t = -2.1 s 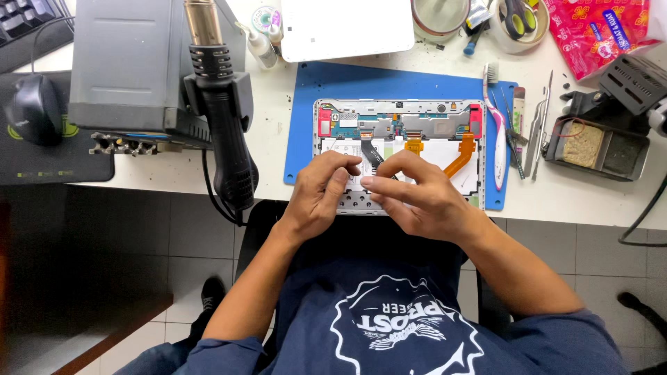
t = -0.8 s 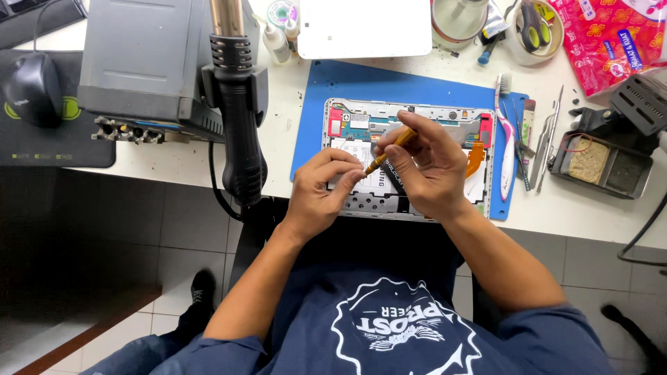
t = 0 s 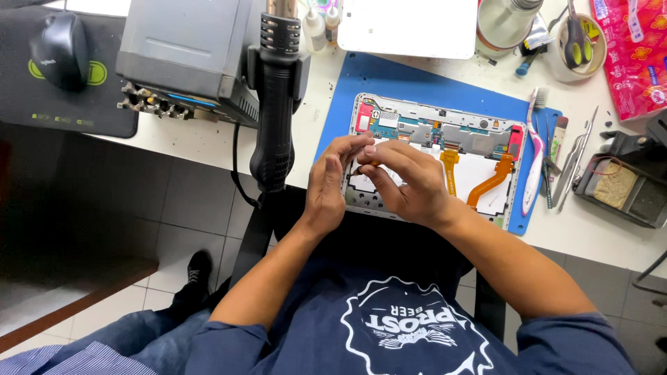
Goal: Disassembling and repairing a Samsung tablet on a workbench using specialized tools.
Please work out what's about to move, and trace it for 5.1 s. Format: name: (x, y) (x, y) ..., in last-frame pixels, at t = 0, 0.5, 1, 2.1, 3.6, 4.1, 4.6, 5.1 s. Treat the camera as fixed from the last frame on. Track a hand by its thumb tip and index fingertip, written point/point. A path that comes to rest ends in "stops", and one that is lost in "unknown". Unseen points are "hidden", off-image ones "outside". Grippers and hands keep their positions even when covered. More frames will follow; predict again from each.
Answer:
gold precision screwdriver: (365, 167) (368, 158) (375, 152) (380, 161) hidden hidden hidden hidden
left hand: (327, 156)/(368, 138) (325, 159)/(352, 114) (350, 143)/(356, 91) (378, 213)/(376, 130) (394, 172)/(390, 125) (374, 155)/(374, 163) (373, 146)/(371, 147) (387, 149)/(389, 147)
right hand: (362, 166)/(360, 149) (364, 165)/(358, 153) (378, 152)/(375, 137) (384, 158)/(380, 141) (382, 145)/(376, 128) (360, 146)/(342, 139) (365, 145)/(349, 127) (375, 149)/(355, 131)

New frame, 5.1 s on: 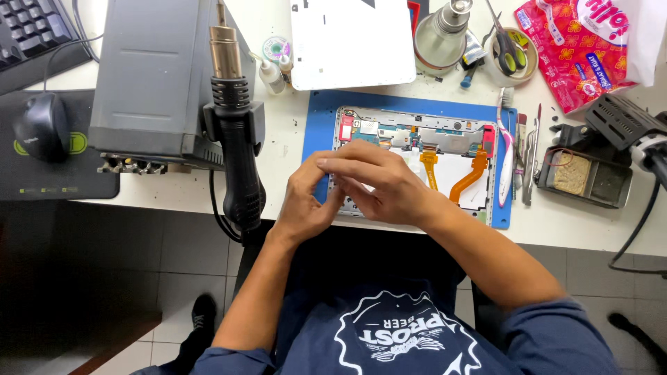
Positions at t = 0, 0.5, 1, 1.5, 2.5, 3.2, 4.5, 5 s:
gold precision screwdriver: hidden hidden hidden hidden (378, 148) (386, 140) (351, 125) (346, 129)
left hand: (350, 176)/(351, 173) (337, 180)/(335, 177) (355, 182)/(348, 165) (359, 194)/(350, 152) (347, 180)/(347, 176) (351, 164)/(348, 149) (370, 194)/(333, 143) (369, 194)/(333, 143)
right hand: (337, 178)/(313, 166) (324, 182)/(308, 161) (338, 172)/(318, 164) (342, 172)/(316, 158) (385, 144)/(390, 108) (394, 134)/(401, 100) (338, 134)/(329, 119) (332, 136)/(309, 128)

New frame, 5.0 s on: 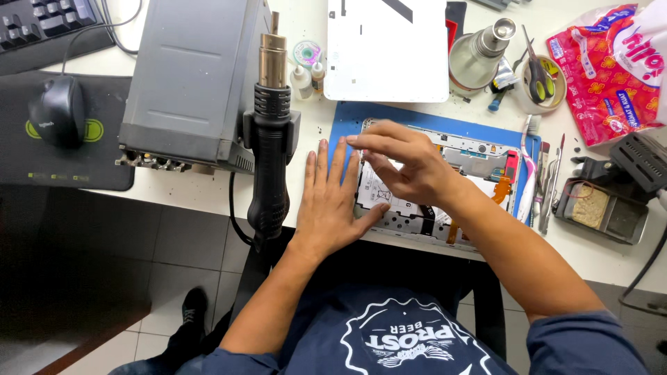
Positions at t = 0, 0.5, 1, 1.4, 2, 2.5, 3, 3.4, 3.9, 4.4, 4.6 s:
gold precision screwdriver: (381, 145) (375, 149) (367, 151) (370, 150) (371, 142) (369, 141) (372, 141) (402, 135) (417, 134) (426, 133) (415, 131)
left hand: (390, 209)/(358, 154) (392, 209)/(357, 155) (391, 210)/(358, 154) (391, 208)/(358, 154) (391, 207)/(360, 151) (391, 208)/(360, 153) (391, 208)/(360, 151) (380, 182)/(361, 154) (379, 170)/(377, 170) (384, 162)/(384, 153) (387, 173)/(380, 155)
right hand: (365, 151)/(345, 142) (374, 153)/(365, 136) (364, 154)/(352, 138) (365, 158)/(355, 136) (366, 149)/(352, 121) (368, 148)/(357, 121) (364, 152)/(357, 113) (403, 136)/(414, 88) (417, 132)/(433, 88) (424, 130)/(440, 89) (415, 131)/(425, 93)

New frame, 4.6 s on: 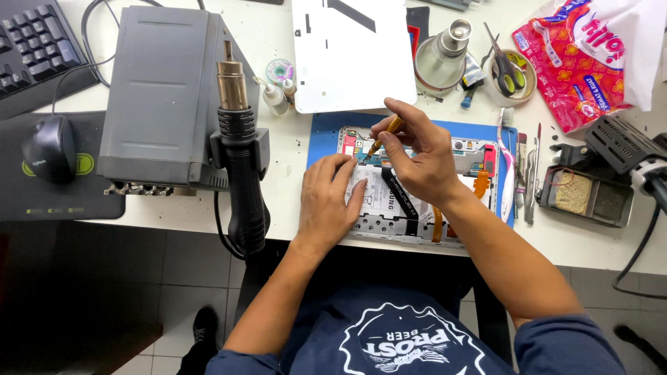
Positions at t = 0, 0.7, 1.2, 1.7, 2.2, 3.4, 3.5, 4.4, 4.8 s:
gold precision screwdriver: (382, 136) (362, 148) (361, 151) hidden hidden (369, 147) (370, 143) (368, 139) (373, 134)
left hand: (364, 180)/(356, 162) (366, 182)/(355, 161) (361, 180)/(356, 161) (363, 157)/(371, 151) (369, 160)/(372, 149) (369, 179)/(354, 152) stops
right hand: (383, 136)/(386, 99) (360, 151)/(354, 129) (365, 154)/(350, 139) (359, 156)/(351, 130) (361, 155)/(352, 135) (360, 155)/(357, 127) (367, 148)/(357, 125) (371, 146)/(359, 121) (371, 142)/(368, 112)

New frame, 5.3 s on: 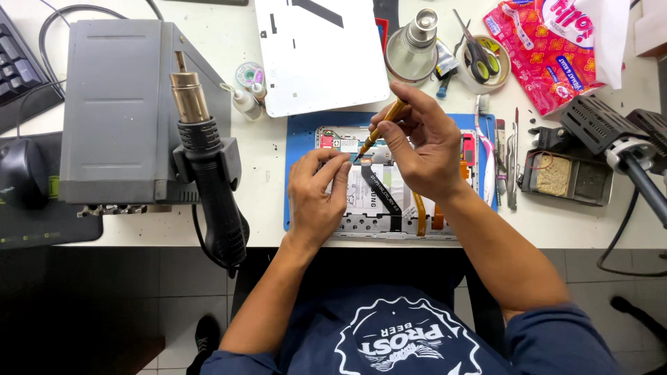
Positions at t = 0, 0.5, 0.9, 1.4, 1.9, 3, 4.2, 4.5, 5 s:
gold precision screwdriver: (379, 128) (380, 129) (415, 111) (417, 109) (411, 111) (424, 111) (379, 124) (400, 123) (400, 123)
dark curved tweezers: (496, 165) (496, 165) (496, 165) (496, 165) (496, 165) (496, 165) (496, 165) (498, 151) (501, 126)
left hand: (348, 164)/(351, 159) (363, 157)/(359, 153) (393, 196)/(380, 166) (411, 210)/(399, 178) (420, 213)/(407, 181) (368, 166)/(337, 163) (405, 177)/(394, 158) (432, 188)/(426, 165) (451, 193)/(445, 168)
right hand: (383, 125)/(393, 83) (381, 129)/(390, 89) (422, 102)/(439, 65) (425, 98)/(441, 62) (417, 102)/(433, 67) (420, 101)/(436, 60) (393, 138)/(393, 122) (494, 141)/(504, 124) (502, 136)/(503, 121)

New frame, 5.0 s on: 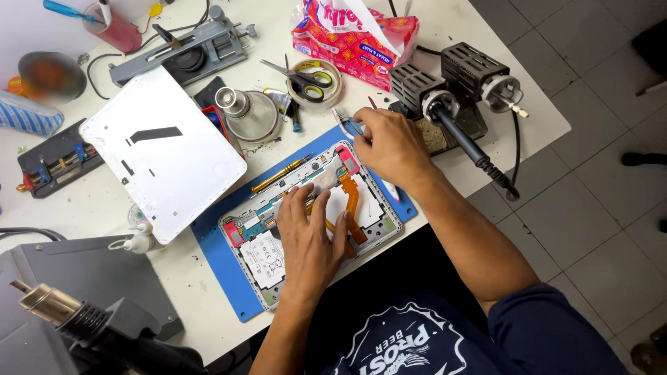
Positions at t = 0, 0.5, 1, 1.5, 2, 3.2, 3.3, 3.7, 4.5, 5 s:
dark curved tweezers: (356, 127) (311, 174) (300, 199) (303, 198) (306, 198) (301, 196) (299, 197) (292, 204) (290, 206) (291, 217)
white Samsung tablet battery: (313, 231) (313, 231) (313, 231) (313, 231) (313, 231) (313, 231) (313, 231) (313, 231) (307, 232) (295, 242)
left hand: (346, 212)/(328, 194) (270, 227)/(263, 210) (300, 237)/(288, 220) (300, 237)/(289, 220) (301, 237)/(291, 220) (300, 240)/(290, 218) (300, 240)/(288, 219) (304, 243)/(285, 227) (300, 248)/(252, 223) (245, 251)/(232, 237)
right hand: (360, 136)/(355, 122) (314, 168)/(304, 169) (301, 198)/(305, 195) (307, 198)/(308, 194) (305, 198)/(306, 192) (298, 194)/(308, 187) (297, 196)/(302, 188) (294, 209)/(291, 203) (293, 208)/(293, 208) (285, 230)/(282, 228)

